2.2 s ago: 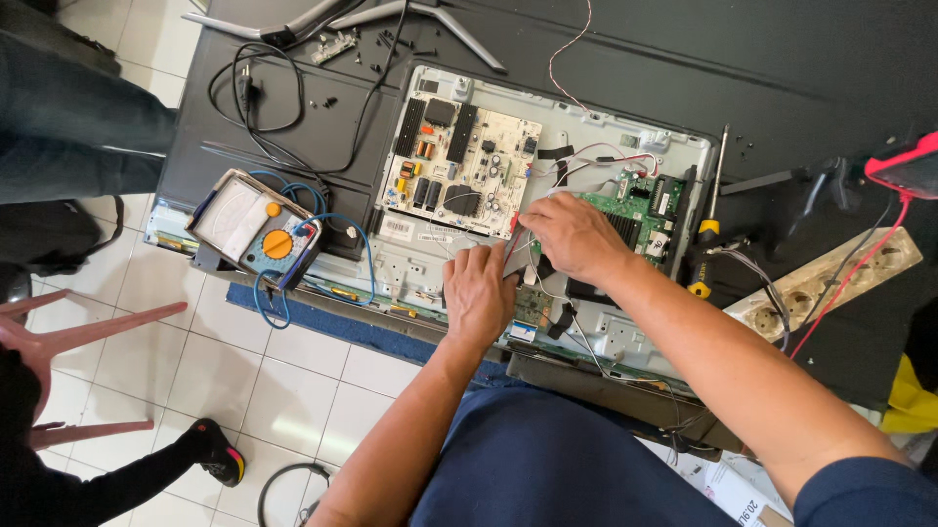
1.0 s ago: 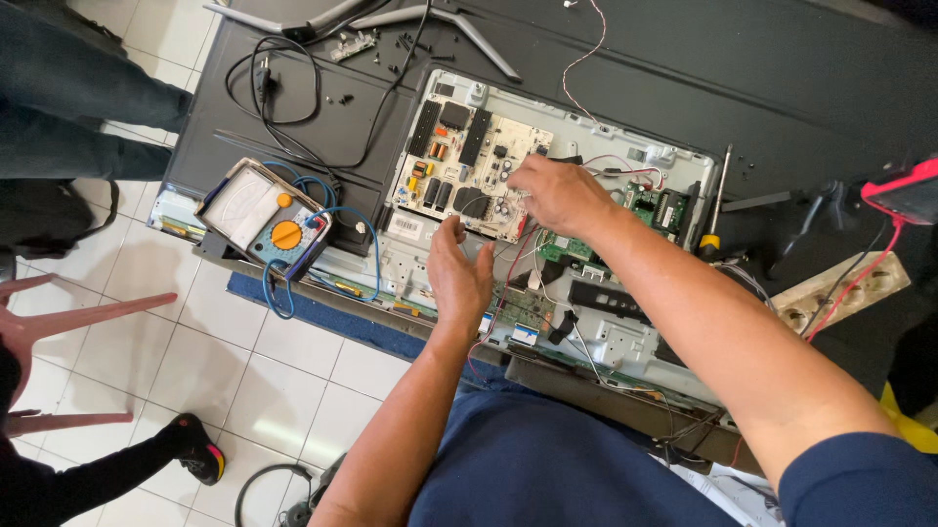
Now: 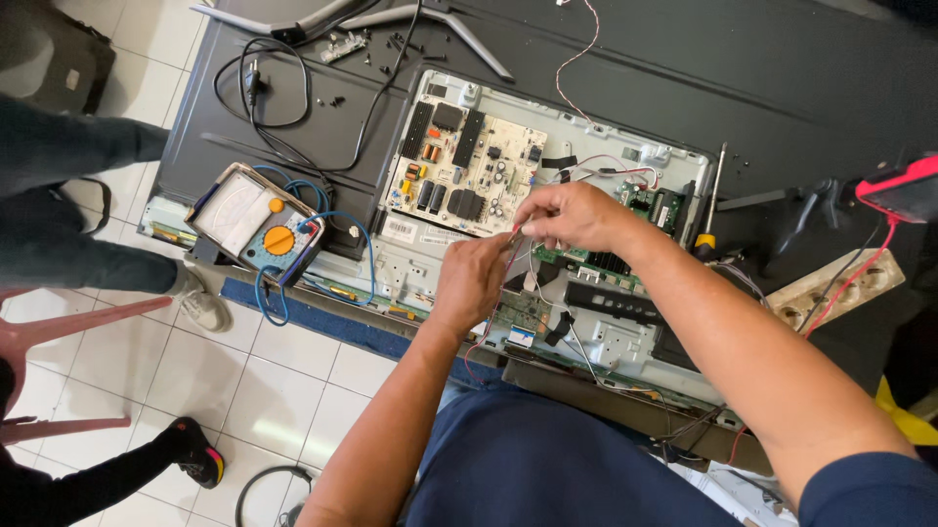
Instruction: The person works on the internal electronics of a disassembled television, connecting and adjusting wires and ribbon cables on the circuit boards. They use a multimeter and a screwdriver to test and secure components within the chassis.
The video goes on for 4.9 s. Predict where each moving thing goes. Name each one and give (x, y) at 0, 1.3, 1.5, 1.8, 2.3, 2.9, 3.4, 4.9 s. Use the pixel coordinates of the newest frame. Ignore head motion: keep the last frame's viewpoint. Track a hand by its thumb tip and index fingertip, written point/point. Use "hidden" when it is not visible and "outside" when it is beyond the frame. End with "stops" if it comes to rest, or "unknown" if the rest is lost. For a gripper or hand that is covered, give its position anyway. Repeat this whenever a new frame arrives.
gray flat ribbon cable: (520, 252) (527, 237) (526, 239) (527, 237) (524, 237) (525, 235) stops
thin red and black wire with red connector: (509, 252) (516, 232) stops
left hand: (505, 254)/(513, 241) (528, 274)/(513, 271) (537, 275)/(518, 270) (529, 272)/(523, 275) (525, 264)/(520, 270) (524, 255)/(519, 264) (527, 252)/(520, 265) (524, 262)/(521, 256)
right hand: (529, 230)/(518, 226) (550, 221)/(550, 237) (552, 221)/(543, 234) (550, 228)/(540, 235) (537, 238)/(536, 238) (543, 240)/(533, 234) (556, 231)/(547, 238) (555, 218)/(547, 221)

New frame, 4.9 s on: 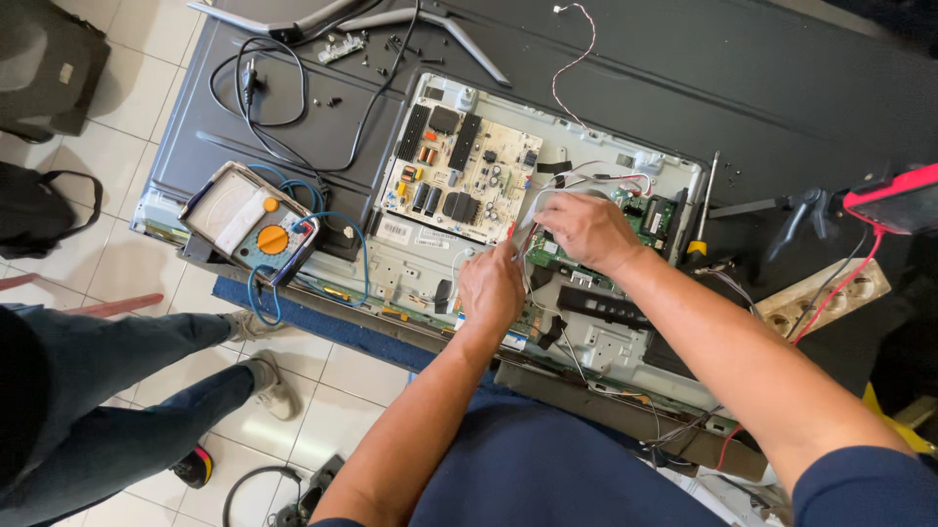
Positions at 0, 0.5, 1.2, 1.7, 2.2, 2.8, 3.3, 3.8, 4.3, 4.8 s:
yellow and black screwdriver: (698, 246) (698, 246) (698, 246) (698, 246) (698, 246) (698, 246) (698, 246) (698, 246) (722, 255) (728, 284)
gray flat ribbon cable: (525, 234) (522, 236) (521, 241) (520, 249) (520, 250) (521, 246) (532, 234) stops
left hand: (518, 265)/(516, 259) (513, 263)/(518, 267) (520, 279)/(521, 277) (510, 276)/(512, 254) (526, 283)/(516, 259) (528, 281)/(520, 268) (526, 281)/(517, 253) (531, 313)/(530, 296) (533, 334)/(534, 321) (538, 287)/(539, 272)
right hand: (550, 222)/(542, 224) (551, 225)/(530, 233) (547, 225)/(531, 240) (549, 231)/(514, 234) (543, 232)/(525, 249) (549, 243)/(524, 243) (772, 273)/(767, 256) (727, 319)/(735, 305) (722, 308)/(747, 299) (805, 336)/(866, 288)

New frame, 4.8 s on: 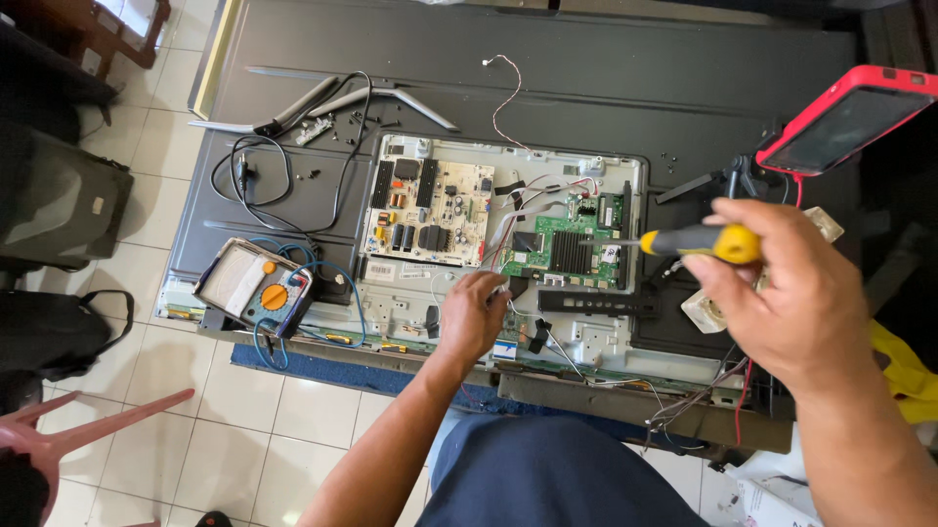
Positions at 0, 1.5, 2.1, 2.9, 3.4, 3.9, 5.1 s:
yellow and black screwdriver: (651, 243) (517, 211) (517, 228) (510, 212) (512, 216) (515, 222) (597, 235)
left hand: (505, 290)/(505, 278) (487, 268)/(491, 270) (484, 265)/(495, 263) (515, 254)/(509, 243) (513, 254)/(498, 259) (517, 267)/(502, 255) (500, 268)/(497, 266)
right hand: (696, 261)/(726, 208) (518, 214)/(520, 187) (516, 233)/(511, 215) (473, 223)/(515, 215) (482, 242)/(489, 189) (496, 236)/(511, 217) (566, 172)/(565, 152)

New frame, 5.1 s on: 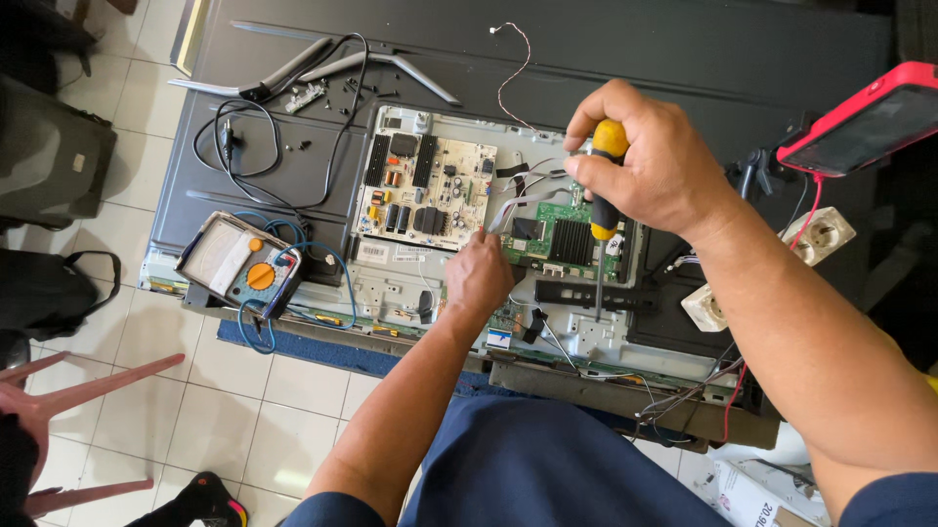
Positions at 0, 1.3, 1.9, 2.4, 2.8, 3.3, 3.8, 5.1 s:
yellow and black screwdriver: (602, 230) (626, 299) (621, 308) (615, 283) (610, 264) (605, 242) (607, 233) hidden
gray flat ribbon cable: (498, 222) (498, 222) (492, 233) (486, 245) (483, 255) (480, 264) (492, 256) (494, 238)
left hand: (497, 255)/(494, 252) (499, 258)/(492, 255) (459, 251)/(466, 248) (463, 267)/(451, 257) (479, 276)/(461, 262) (483, 280)/(469, 266) (494, 281)/(487, 271) (500, 277)/(495, 275)
right hand: (575, 165)/(576, 142) (570, 257)/(571, 252) (572, 266)/(566, 264) (508, 253)/(496, 239) (506, 254)/(491, 235) (507, 258)/(482, 247) (512, 261)/(483, 254) (498, 270)/(521, 248)

